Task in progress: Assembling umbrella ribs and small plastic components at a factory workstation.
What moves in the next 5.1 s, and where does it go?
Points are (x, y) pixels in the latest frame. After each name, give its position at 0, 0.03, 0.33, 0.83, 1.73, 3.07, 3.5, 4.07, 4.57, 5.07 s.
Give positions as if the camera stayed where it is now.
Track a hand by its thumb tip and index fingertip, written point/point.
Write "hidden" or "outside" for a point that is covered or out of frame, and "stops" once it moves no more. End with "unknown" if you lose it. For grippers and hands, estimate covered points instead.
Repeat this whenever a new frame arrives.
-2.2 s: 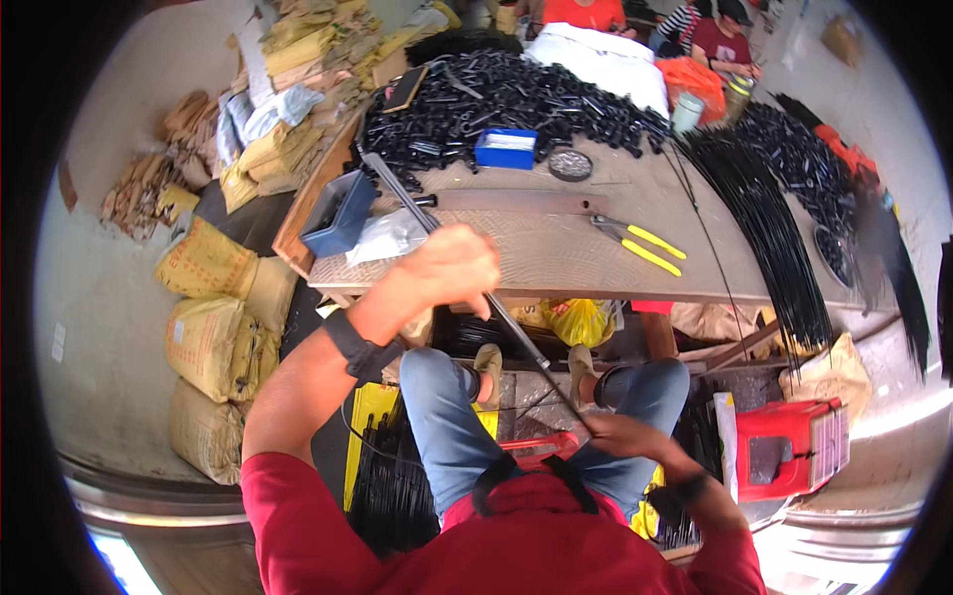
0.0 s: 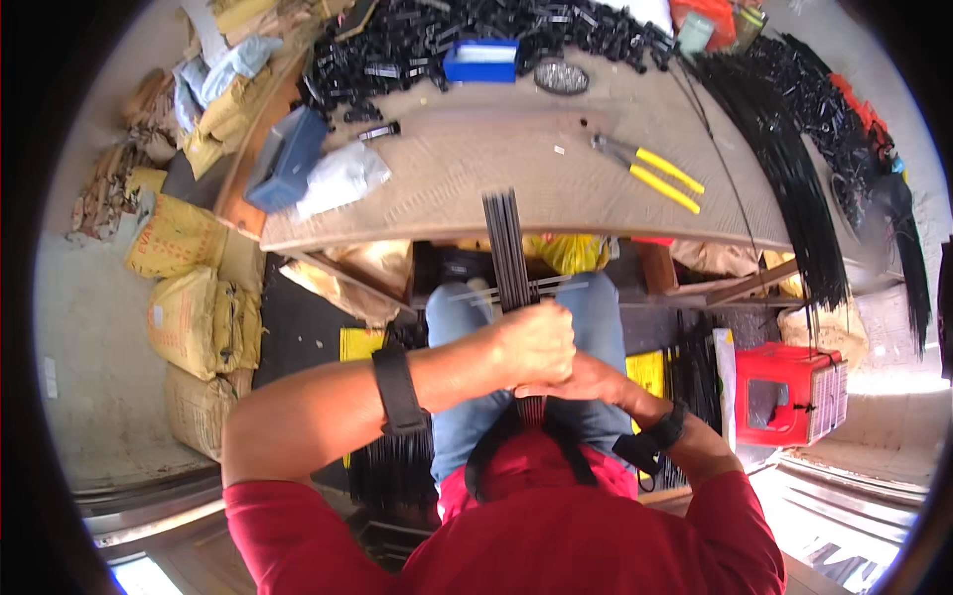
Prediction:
bundle of black umbrella ribs: (517, 297) (517, 295) (534, 319) (530, 355) (528, 351) (518, 322) (508, 318) (498, 318) (504, 322) (534, 354)
black plastic umbrella fitting: (380, 131) (380, 131) (380, 131) (380, 131) (380, 131) hidden hidden hidden hidden (652, 160)
black plastic umbrella fitting: hidden hidden hidden hidden hidden hidden hidden hidden (597, 57) (613, 175)
left hand: (531, 365)/(520, 365) (532, 365)/(521, 365) (526, 354)/(515, 338) (462, 333)/(555, 303) (537, 300)/(551, 291) (524, 286)/(536, 303) (522, 299)/(529, 305) (513, 295)/(522, 298) (517, 295)/(528, 300) (520, 277)/(544, 280)
right hand: (524, 399)/(508, 375) (522, 394)/(507, 369) (526, 379)/(517, 372) (575, 284)/(532, 282) (422, 140)/(421, 127) (660, 19)/outside (567, 54)/(536, 35) (638, 81)/(624, 78) (611, 70)/(606, 63) (620, 181)/(615, 172)

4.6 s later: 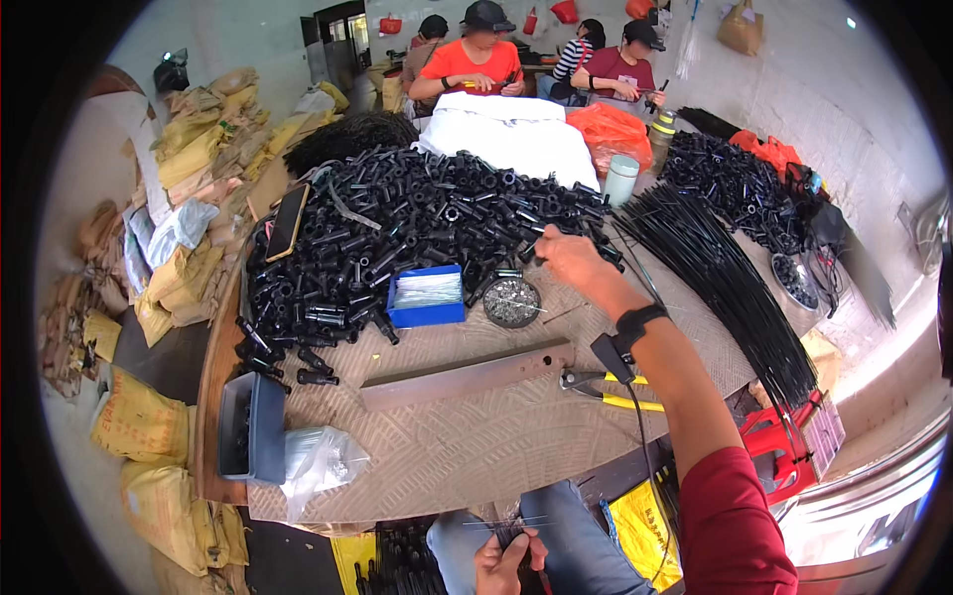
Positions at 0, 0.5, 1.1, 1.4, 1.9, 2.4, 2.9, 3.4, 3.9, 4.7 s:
bundle of black umbrella ribs: (517, 562) (553, 581) outside outside outside outside outside outside outside outside
black plastic umbrella fitting: hidden (628, 419) (607, 499) (598, 506) (583, 512) (576, 519) (572, 525) (604, 555) (593, 563) (576, 570)
black plastic umbrella fitting: (533, 250) (590, 426) (570, 522) (563, 536) (555, 545) (558, 547) (560, 555) (524, 544) (509, 552) (506, 564)
left hand: (521, 537)/(532, 537) (523, 530)/(541, 517) (553, 558)/(557, 554) (571, 571)/(564, 553) (570, 579)/(552, 554) (570, 575)/(552, 554) (566, 572)/(548, 556) (540, 570)/(523, 552) (529, 575)/(509, 557) (520, 587)/(499, 568)
right hand: (550, 262)/(543, 254) (598, 431)/(590, 420) (567, 511)/(550, 506) (560, 523)/(545, 521) (543, 538)/(543, 530) (537, 542)/(555, 531) (541, 555)/(557, 539) (574, 535)/(563, 535) (568, 549)/(554, 544) (533, 586)/(531, 577)

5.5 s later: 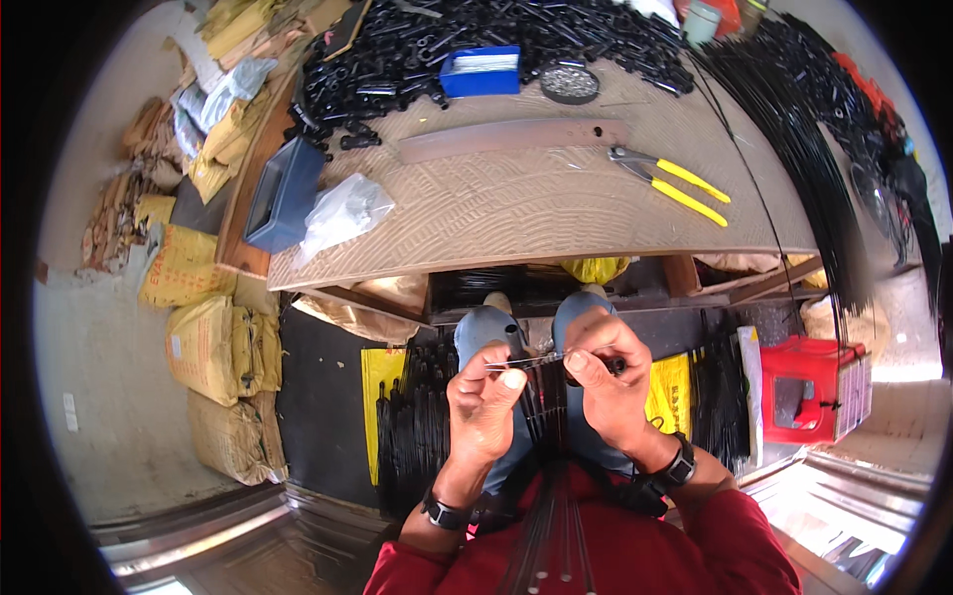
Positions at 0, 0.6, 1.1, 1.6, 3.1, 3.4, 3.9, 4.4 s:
bundle of black umbrella ribs: (548, 424) (538, 427) (539, 435) (542, 435) (565, 411) (567, 412) (565, 414) (557, 417)
black plastic umbrella fitting: (612, 364) (576, 381) (564, 394) (556, 397) (559, 275) (557, 284) (548, 285) (542, 285)
black plastic umbrella fitting: (514, 345) (497, 350) (485, 353) (479, 357) (557, 318) (559, 325) (553, 326) (543, 328)
left hand: (519, 376)/(516, 351) (505, 379)/(504, 361) (488, 385)/(489, 363) (483, 385)/(489, 359) (557, 360)/(553, 340) (561, 361)/(553, 335) (559, 362)/(551, 323) (546, 372)/(541, 357)
right hand: (564, 369)/(572, 354) (521, 388)/(532, 388) (523, 390)/(522, 380) (510, 395)/(516, 373) (562, 317)/(520, 246) (568, 323)/(523, 248) (560, 323)/(517, 253) (543, 343)/(521, 241)

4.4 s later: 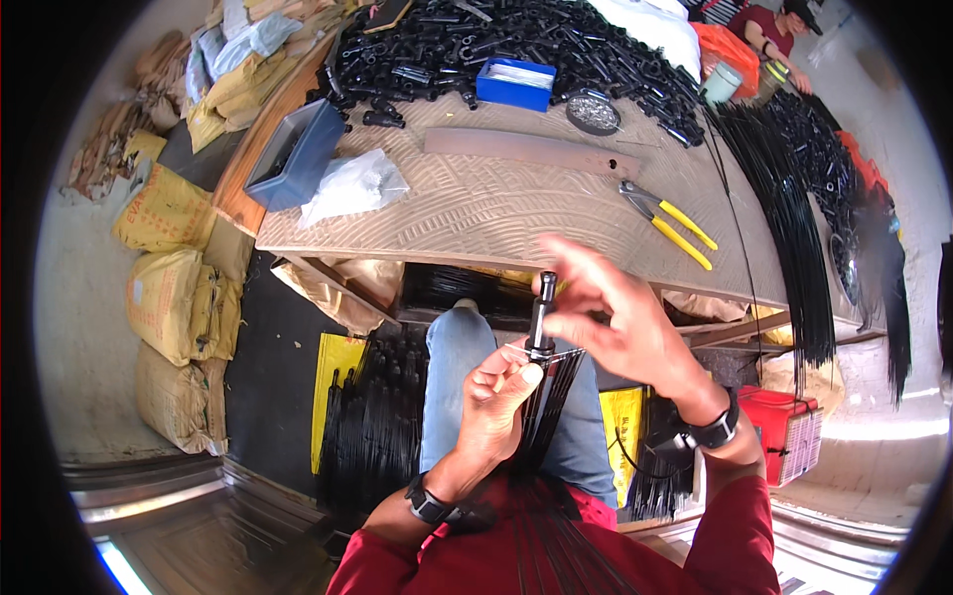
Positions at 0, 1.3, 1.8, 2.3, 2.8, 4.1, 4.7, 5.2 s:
bundle of black umbrella ribs: (542, 419) (519, 436) (516, 440) (456, 384) (437, 384) (420, 382) (423, 384) (422, 389)
black plastic umbrella fitting: (546, 293) (453, 305) (449, 304) (460, 327) (416, 324) (387, 327) stops
black plastic umbrella fitting: (541, 333) (466, 347) (463, 345) (478, 349) (441, 349) (415, 351) stops
left hand: (537, 375)/(533, 360) (472, 386)/(480, 331) (459, 378)/(481, 334) (501, 392)/(464, 328) (453, 377)/(438, 339) (427, 377)/(422, 341) (428, 377)/(424, 348) (430, 376)/(427, 347)
right hand: (546, 345)/(543, 247) (506, 386)/(496, 394) (496, 388)/(479, 387) (484, 383)/(508, 378) (466, 385)/(474, 370) (455, 388)/(460, 375) (445, 390)/(460, 373) (446, 384)/(447, 371)

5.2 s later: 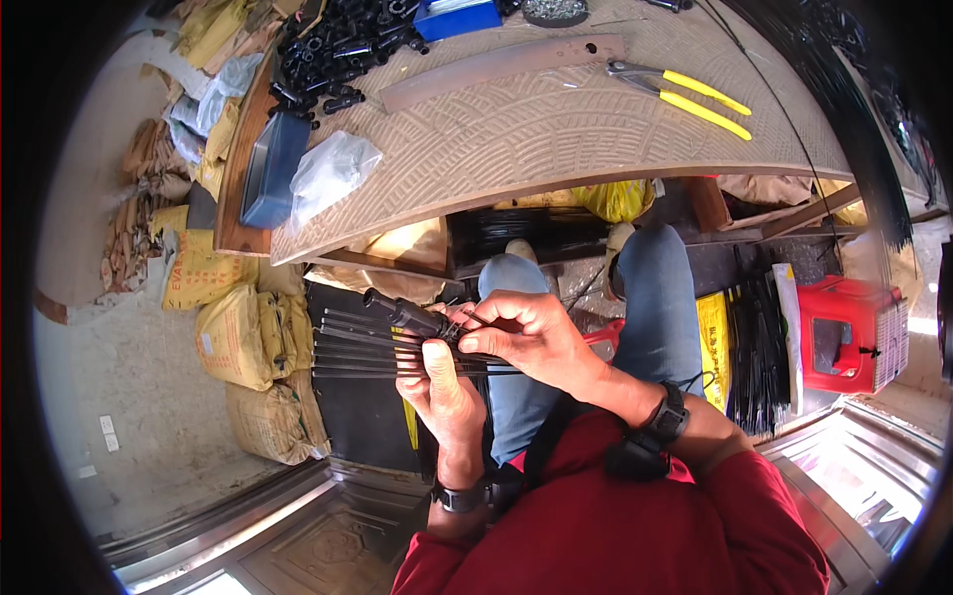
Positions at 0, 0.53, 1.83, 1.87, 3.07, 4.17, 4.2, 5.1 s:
bundle of black umbrella ribs: (439, 357) (431, 360) (450, 392) (457, 389) (535, 368) (519, 334) (520, 338) (511, 443)
yellow-handled pliers: (672, 89) (672, 89) (672, 89) (672, 89) (622, 321) (597, 334) (596, 337) (642, 441)
black plastic umbrella fitting: (381, 302) (374, 319) (403, 368) (414, 361) (540, 373) (533, 323) (535, 324) (543, 438)
black plastic umbrella fitting: (420, 320) (412, 334) (439, 371) (448, 365) (554, 369) (539, 333) (541, 334) (551, 433)
left hand: (435, 344)/(434, 311) (408, 361)/(435, 322) (481, 388)/(478, 351) (503, 370)/(486, 347) (564, 382)/(549, 339) (542, 351)/(513, 309) (543, 352)/(513, 308) (559, 468)/(593, 403)
right hand: (467, 345)/(468, 330) (462, 364)/(468, 355) (482, 376)/(500, 346) (489, 370)/(505, 345) (677, 280)/(647, 250) (640, 291)/(641, 307) (643, 291)/(643, 304) (697, 468)/(660, 448)

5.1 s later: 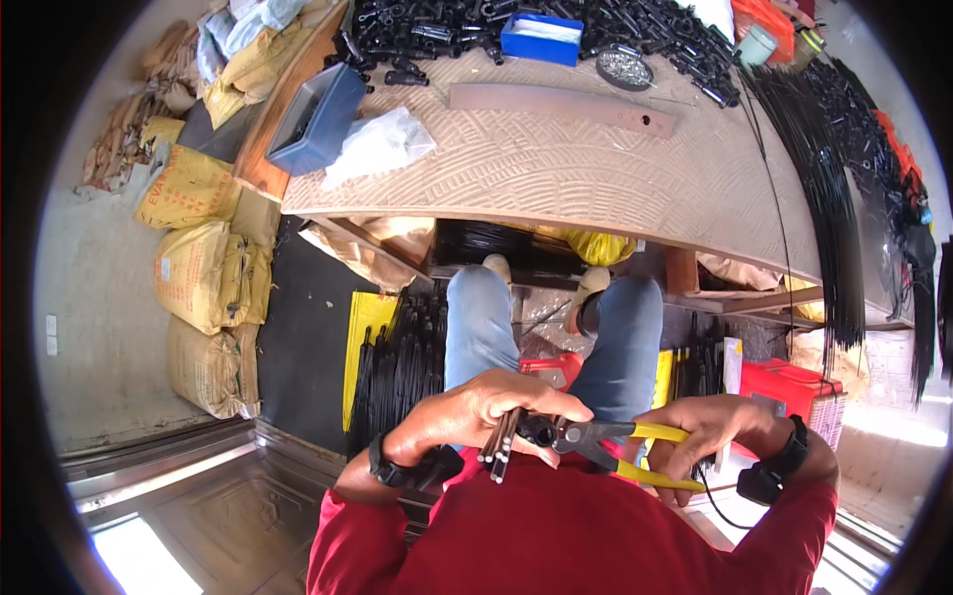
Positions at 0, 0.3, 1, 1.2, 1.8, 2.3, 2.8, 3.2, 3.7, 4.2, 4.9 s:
bundle of black umbrella ribs: (509, 434) (504, 436) (497, 399) (480, 397) (425, 399) (427, 381) (430, 415) (425, 403) (433, 376) (457, 336) (424, 358)
yellow-handled pliers: (622, 448) (619, 435) (592, 377) (595, 367) (581, 355) (569, 354) (592, 418) (585, 419) (547, 372) (525, 400) (547, 361)
black plastic umbrella fitting: (539, 434) (540, 432) (512, 388) (502, 388) (423, 394) (428, 364) (439, 405) (433, 391) (442, 350) (491, 286) (411, 316)
black plastic umbrella fitting: (546, 431) (546, 430) (521, 388) (509, 388) (453, 389) (457, 368) (470, 401) (463, 392) (465, 361) (489, 323) (440, 337)
left hand: (546, 463)/(588, 412) (550, 470)/(588, 410) (555, 420)/(551, 356) (546, 423)/(526, 313) (485, 382)/(466, 304) (483, 365)/(469, 298) (516, 439)/(526, 379) (502, 432)/(516, 377) (474, 388)/(489, 337) (444, 330)/(520, 332) (411, 352)/(475, 338)
right hand: (659, 477)/(624, 462) (654, 457)/(634, 428) (613, 390)/(614, 366) (580, 415)/(578, 394) (572, 370)/(561, 327) (567, 369)/(562, 339) (605, 459)/(574, 409) (614, 460)/(575, 396) (581, 375)/(563, 351) (602, 409)/(583, 446) (586, 389)/(570, 365)

